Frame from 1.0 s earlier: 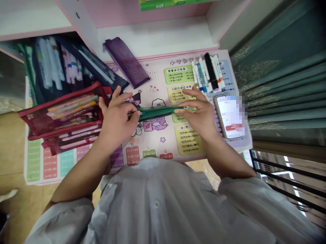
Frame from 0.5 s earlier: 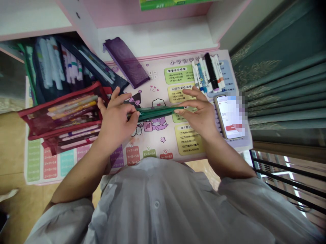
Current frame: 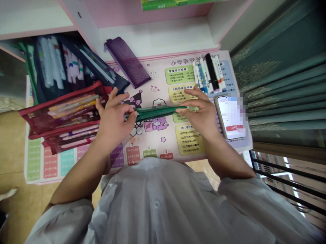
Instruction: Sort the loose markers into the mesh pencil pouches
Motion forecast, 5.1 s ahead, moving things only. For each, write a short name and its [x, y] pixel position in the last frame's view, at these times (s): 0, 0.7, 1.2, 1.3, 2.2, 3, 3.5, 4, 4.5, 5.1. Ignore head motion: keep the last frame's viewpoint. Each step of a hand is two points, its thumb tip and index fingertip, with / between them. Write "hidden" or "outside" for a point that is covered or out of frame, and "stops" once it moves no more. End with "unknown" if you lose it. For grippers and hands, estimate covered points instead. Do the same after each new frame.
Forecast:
green mesh pencil pouch: [155, 113] [154, 113] [154, 113] [154, 113] [153, 112] [147, 113] [147, 113] [143, 116] [39, 90] [72, 97]
left hand: [134, 113]/[134, 118] [133, 114]/[130, 120] [130, 115]/[128, 120] [130, 115]/[128, 120] [124, 114]/[121, 120] [115, 115]/[115, 122] [106, 115]/[108, 122] [73, 116]/[79, 125] outside outside/[12, 104]
right hand: [178, 109]/[180, 107] [178, 109]/[180, 106] [179, 108]/[181, 106] [179, 108]/[181, 106] [180, 107]/[183, 104] [179, 105]/[181, 103] [179, 103]/[182, 102] [183, 102]/[186, 100] [71, 60]/[79, 64] [95, 72]/[97, 74]

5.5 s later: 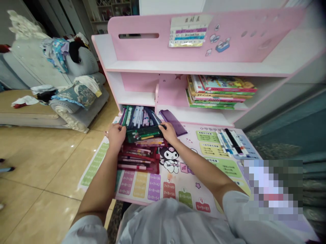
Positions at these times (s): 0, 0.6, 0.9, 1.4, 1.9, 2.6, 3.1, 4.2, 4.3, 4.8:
green mesh pencil pouch: [144, 134] [152, 132] [153, 132] [154, 130] [154, 130] [174, 126] stops
purple mesh pencil pouch: [174, 123] [174, 123] [172, 123] [188, 125] [189, 143] [191, 164] [185, 155] stops
left hand: [123, 127]/[124, 131] [146, 138]/[144, 131] [144, 136]/[143, 130] [145, 136]/[143, 129] [170, 142]/[169, 142] [178, 157]/[180, 159] [187, 155]/[189, 156] [211, 171]/[212, 172] [212, 170]/[213, 172] [212, 165]/[210, 167]
right hand: [159, 125]/[159, 125] [165, 123]/[166, 122] [172, 125]/[178, 123] [188, 127]/[188, 129] [191, 153]/[187, 153] [206, 154]/[203, 148] [200, 165]/[203, 168] [213, 172]/[209, 175] [213, 171]/[210, 175] [210, 167]/[209, 167]

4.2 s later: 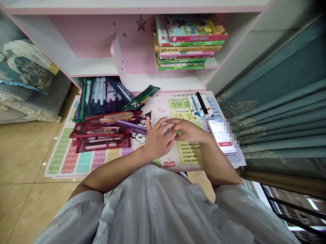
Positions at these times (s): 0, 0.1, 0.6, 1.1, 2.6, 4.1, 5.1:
purple mesh pencil pouch: [145, 129] [145, 129] [143, 128] [144, 126] [146, 124] [154, 126] [157, 126]
left hand: [173, 135]/[174, 136] [173, 135]/[175, 137] [172, 131]/[172, 133] [171, 132]/[171, 132] [164, 128]/[163, 132] [156, 125]/[155, 128] [151, 122]/[151, 126]
right hand: [175, 136]/[171, 139] [176, 136]/[172, 140] [172, 132]/[171, 132] [172, 132]/[173, 133] [170, 133]/[171, 133] [173, 132]/[175, 130] [175, 129]/[178, 128]

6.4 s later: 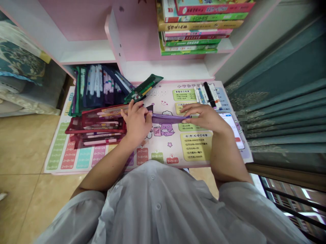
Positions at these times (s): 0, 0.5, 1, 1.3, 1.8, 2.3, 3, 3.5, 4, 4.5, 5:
purple mesh pencil pouch: [160, 119] [161, 118] [162, 117] [162, 117] [164, 116] [164, 116] [163, 116] [161, 137] [155, 133] [159, 129] [161, 125]
left hand: [149, 114]/[148, 118] [148, 113]/[148, 118] [145, 111]/[145, 116] [143, 111]/[143, 115] [140, 109]/[140, 113] [136, 107]/[136, 111] [133, 107]/[134, 110] [158, 125]/[152, 130] [156, 121]/[154, 128] [158, 119]/[156, 124] [157, 118]/[156, 124]
right hand: [182, 121]/[184, 120] [181, 122]/[183, 119] [183, 120]/[185, 118] [184, 119]/[186, 117] [185, 118]/[187, 117] [186, 117]/[188, 116] [186, 117]/[187, 116] [184, 115]/[183, 115] [166, 105]/[168, 101] [161, 122]/[160, 119] [166, 124]/[167, 123]

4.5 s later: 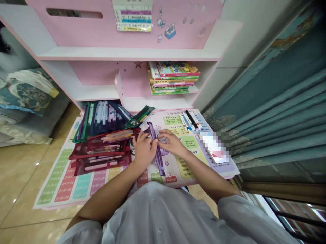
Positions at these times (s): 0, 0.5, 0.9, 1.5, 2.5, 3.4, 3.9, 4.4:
slim white marker: [183, 122] [183, 122] [183, 122] [182, 120] [157, 139] hidden hidden hidden
white marker with blue end: [185, 122] [185, 122] [185, 122] [185, 122] [185, 122] [184, 121] [172, 132] [155, 140]
right hand: [158, 143]/[157, 140] [162, 145]/[163, 143] [173, 127]/[174, 130] [183, 124]/[185, 124] [157, 146]/[159, 149] [184, 126]/[188, 126] [173, 133]/[174, 136] [155, 143]/[157, 146]

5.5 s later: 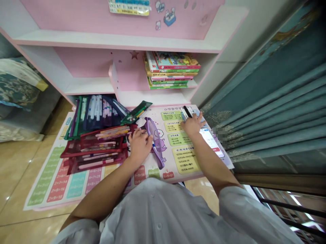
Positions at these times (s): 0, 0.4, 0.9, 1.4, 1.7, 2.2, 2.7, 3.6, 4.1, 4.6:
light blue marker: [184, 117] [166, 131] [155, 138] hidden hidden hidden hidden hidden hidden hidden
thick black marker: [188, 113] [188, 113] [188, 113] [188, 113] [187, 113] [188, 113] [188, 114] [157, 137] [156, 141] hidden
thin white pen: hidden hidden [186, 116] [186, 116] [186, 116] [186, 116] [181, 118] [170, 118] [170, 118] [165, 120]
right hand: [183, 122]/[185, 121] [166, 131]/[168, 135] [156, 143]/[158, 146] [157, 135]/[158, 138] [184, 117]/[187, 114] [190, 119]/[194, 117] [190, 119]/[192, 117] [162, 145]/[166, 148] [153, 143]/[156, 145] [167, 122]/[169, 122]

